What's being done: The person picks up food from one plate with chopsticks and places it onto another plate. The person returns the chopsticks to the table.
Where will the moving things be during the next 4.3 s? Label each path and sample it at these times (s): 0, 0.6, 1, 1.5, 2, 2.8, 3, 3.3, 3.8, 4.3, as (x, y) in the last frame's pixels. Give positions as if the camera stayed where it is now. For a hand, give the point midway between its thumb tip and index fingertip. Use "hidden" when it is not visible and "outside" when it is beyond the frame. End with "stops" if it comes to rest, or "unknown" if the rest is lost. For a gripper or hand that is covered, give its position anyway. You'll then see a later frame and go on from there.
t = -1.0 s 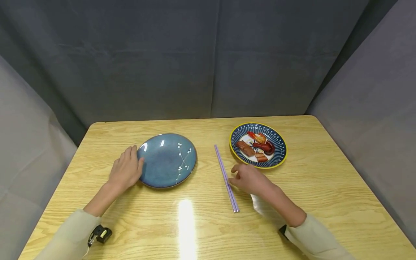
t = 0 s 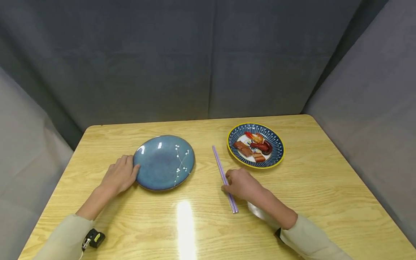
pair of purple chopsticks: (225, 179) (225, 179) (225, 178) (225, 178) (225, 178) (229, 164) (231, 164) (234, 163) (244, 158) (265, 149)
right hand: (230, 183) (233, 183) (234, 184) (235, 183) (236, 183) (234, 171) (234, 171) (235, 166) (245, 160) (265, 140)

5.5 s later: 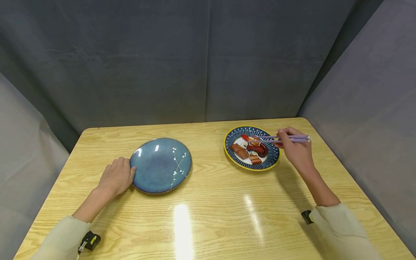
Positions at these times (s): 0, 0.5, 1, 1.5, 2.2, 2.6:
pair of purple chopsticks: (281, 139) (280, 138) (280, 137) (280, 136) (280, 135) (267, 135)
orange shrimp with red tail: (252, 141) (252, 141) (253, 141) (253, 141) (250, 137) (232, 138)
right hand: (281, 132) (281, 132) (285, 130) (287, 128) (287, 127) (275, 127)

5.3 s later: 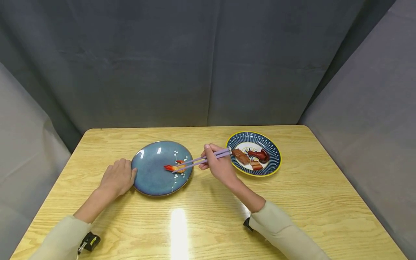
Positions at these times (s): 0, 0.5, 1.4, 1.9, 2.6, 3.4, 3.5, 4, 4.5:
pair of purple chopsticks: (203, 160) (202, 160) (216, 155) (246, 152) (261, 157) (268, 159) (267, 159) (266, 159) (266, 154)
right hand: (209, 150) (207, 152) (222, 146) (252, 144) (265, 150) (270, 151) (269, 152) (268, 155) (271, 149)

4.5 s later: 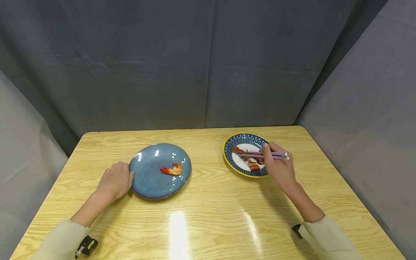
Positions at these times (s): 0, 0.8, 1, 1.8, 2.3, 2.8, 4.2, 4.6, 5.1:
pair of purple chopsticks: (263, 155) (264, 154) (264, 154) (243, 154) (228, 157) (214, 158) (196, 158) (193, 156) (191, 155)
brown chicken wing: (240, 152) (240, 150) (237, 148) (211, 149) (197, 153) (185, 156) (174, 159) (171, 157) (170, 155)
right hand: (268, 150) (271, 146) (269, 146) (247, 148) (232, 151) (218, 153) (201, 154) (198, 153) (197, 151)

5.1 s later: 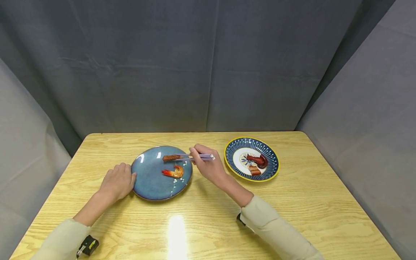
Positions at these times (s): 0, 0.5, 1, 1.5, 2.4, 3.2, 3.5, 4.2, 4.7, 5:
pair of purple chopsticks: (193, 157) (193, 158) (197, 159) (202, 157) (226, 152) (258, 152) (266, 155) (281, 160) (284, 162) (284, 162)
right hand: (199, 154) (198, 155) (201, 155) (207, 150) (230, 144) (261, 144) (269, 146) (286, 151) stops

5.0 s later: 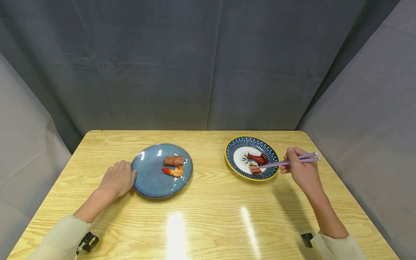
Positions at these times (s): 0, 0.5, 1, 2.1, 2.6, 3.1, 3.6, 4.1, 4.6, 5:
pair of purple chopsticks: (285, 162) (281, 162) (280, 162) (276, 156) (264, 154) (247, 154) (231, 158) (221, 160) (211, 166) (206, 169)
striped pork belly piece: (255, 170) (255, 169) (256, 169) (245, 160) (232, 158) (216, 158) (202, 163) (193, 166) (184, 175) (179, 178)
right hand: (289, 153) (286, 154) (284, 153) (280, 146) (269, 144) (252, 145) (235, 149) (226, 151) (216, 157) (211, 160)

